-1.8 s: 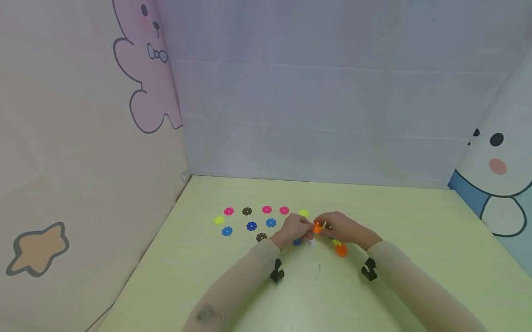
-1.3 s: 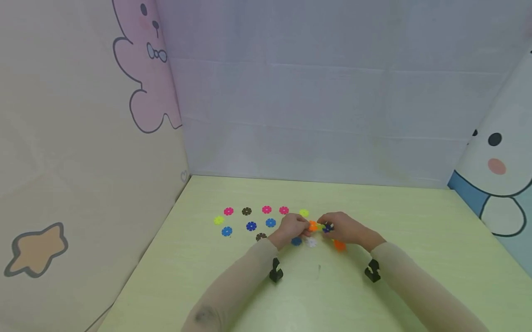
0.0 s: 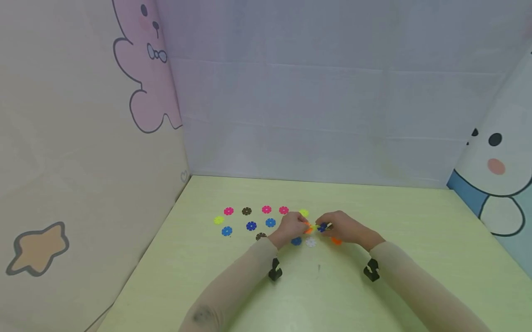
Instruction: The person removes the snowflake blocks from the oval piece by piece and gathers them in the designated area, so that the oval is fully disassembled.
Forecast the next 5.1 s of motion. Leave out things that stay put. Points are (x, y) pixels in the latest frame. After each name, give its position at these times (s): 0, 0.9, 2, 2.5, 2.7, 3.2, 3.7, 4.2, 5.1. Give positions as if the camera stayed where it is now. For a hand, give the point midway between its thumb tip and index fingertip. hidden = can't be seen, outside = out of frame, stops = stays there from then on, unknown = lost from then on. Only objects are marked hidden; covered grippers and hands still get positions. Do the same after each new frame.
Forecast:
orange snowflake block: (308, 229) (285, 238) (287, 252) stops
yellow snowflake block: (315, 227) (319, 226) (319, 226) (313, 227) (310, 227) (308, 226) (306, 225) (305, 224) (302, 226)
dark blue snowflake block: (322, 228) (326, 227) (326, 227) (321, 225) (317, 226) (314, 226) (314, 224) (311, 224) (317, 224)
left hand: (305, 227) (285, 236) (285, 246) (297, 231) (303, 228) stops

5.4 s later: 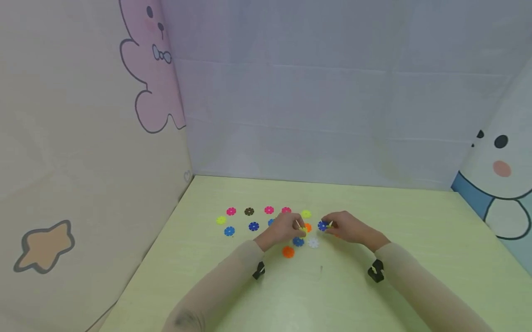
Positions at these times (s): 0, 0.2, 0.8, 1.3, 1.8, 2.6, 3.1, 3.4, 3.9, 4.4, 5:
yellow snowflake block: (303, 231) (304, 236) (308, 253) (310, 256) stops
dark blue snowflake block: (322, 225) (323, 226) (325, 227) (326, 228) (324, 229) (316, 232) (313, 229) (311, 227) (310, 229) stops
yellow snowflake block: (330, 224) (330, 225) (333, 225) (334, 226) (331, 228) (323, 230) (321, 230) stops
orange snowflake block: hidden hidden hidden hidden (336, 229) (329, 232) stops
left hand: (304, 233) (305, 238) (306, 251) (308, 255) (308, 245) (312, 232) (309, 229) stops

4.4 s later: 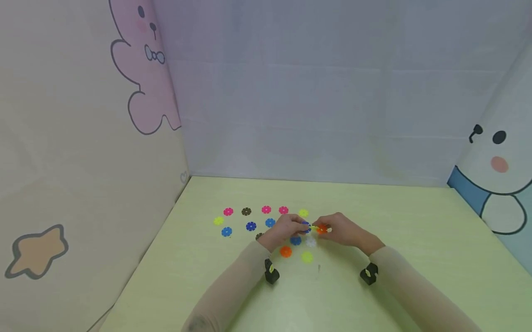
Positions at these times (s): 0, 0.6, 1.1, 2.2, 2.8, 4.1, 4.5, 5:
dark blue snowflake block: (306, 227) (304, 227) (305, 235) (321, 254) stops
yellow snowflake block: (314, 228) (316, 228) (321, 225) (324, 223) (322, 223) (311, 224) stops
orange snowflake block: (322, 230) (324, 229) (329, 227) (332, 225) (330, 224) (319, 224) stops
left hand: (308, 226) (306, 228) (306, 237) (320, 254) (318, 250) (307, 227) stops
right hand: (315, 233) (317, 232) (323, 230) (325, 227) (323, 227) (314, 228) stops

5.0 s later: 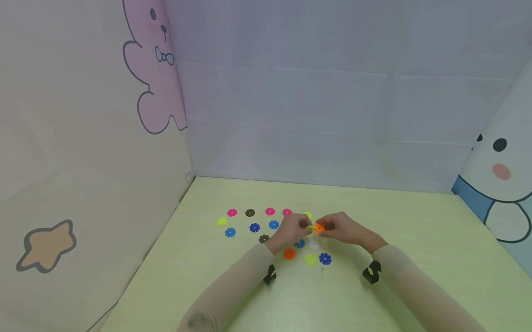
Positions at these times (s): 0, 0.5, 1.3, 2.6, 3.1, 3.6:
yellow snowflake block: (313, 227) (311, 225) (308, 223) (321, 235) stops
orange snowflake block: (319, 228) (319, 227) (326, 225) (338, 227) stops
right hand: (316, 230) (314, 230) (323, 227) (336, 229) stops

